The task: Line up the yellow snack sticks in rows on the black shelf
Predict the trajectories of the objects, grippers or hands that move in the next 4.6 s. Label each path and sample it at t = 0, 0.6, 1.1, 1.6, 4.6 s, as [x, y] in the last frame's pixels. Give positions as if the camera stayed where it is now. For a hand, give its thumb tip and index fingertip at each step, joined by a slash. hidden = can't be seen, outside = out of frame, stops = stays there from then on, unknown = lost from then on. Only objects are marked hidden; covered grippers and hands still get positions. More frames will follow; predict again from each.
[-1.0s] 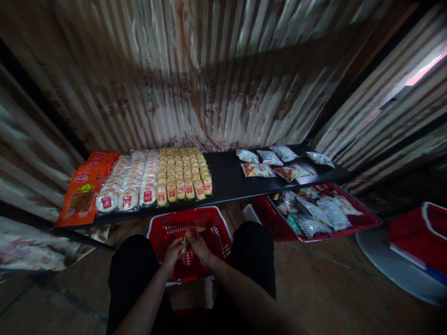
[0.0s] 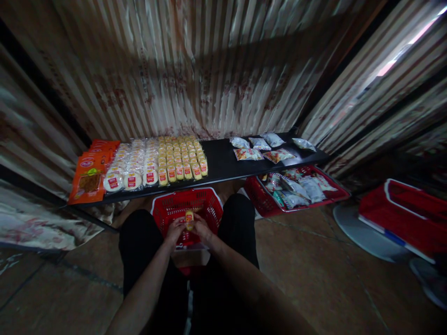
left hand: [189, 223]/[186, 218] [188, 220]/[188, 216] [184, 220]/[182, 216] [179, 220]/[175, 215] [188, 215]/[187, 211]
right hand: [189, 222]/[190, 215] [194, 213]/[195, 213] [192, 215]/[195, 212] [186, 222]/[188, 219] [191, 212]/[192, 215]

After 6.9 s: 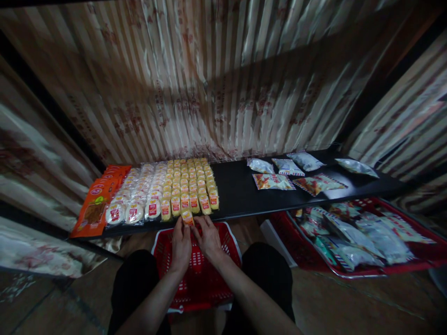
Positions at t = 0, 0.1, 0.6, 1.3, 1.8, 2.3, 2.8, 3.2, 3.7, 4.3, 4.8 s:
yellow snack stick with red label: [188, 219] [188, 216] [191, 208] [194, 206] stops
right hand: [194, 226]/[191, 220] [195, 224]/[192, 217] [199, 221]/[194, 212] [199, 221]/[195, 212] [199, 224]/[194, 212] [205, 222]/[201, 211] [208, 210]/[214, 196] [204, 203]/[215, 190] [202, 200]/[210, 188] stops

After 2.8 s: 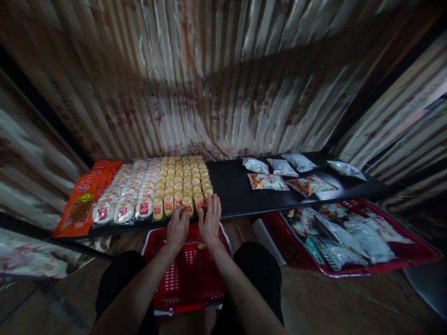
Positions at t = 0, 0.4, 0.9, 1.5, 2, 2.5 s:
right hand: [203, 209]/[209, 196] [199, 202]/[210, 189] [197, 199]/[205, 186] stops

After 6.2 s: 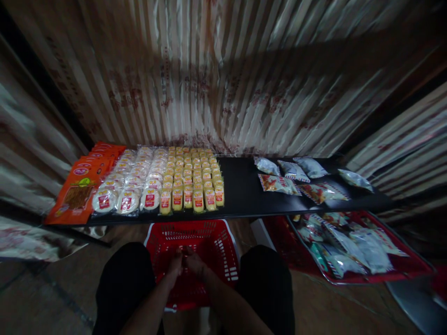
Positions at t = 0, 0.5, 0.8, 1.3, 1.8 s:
yellow snack stick with red label: hidden [177, 251] [179, 255] [184, 262] [183, 254]

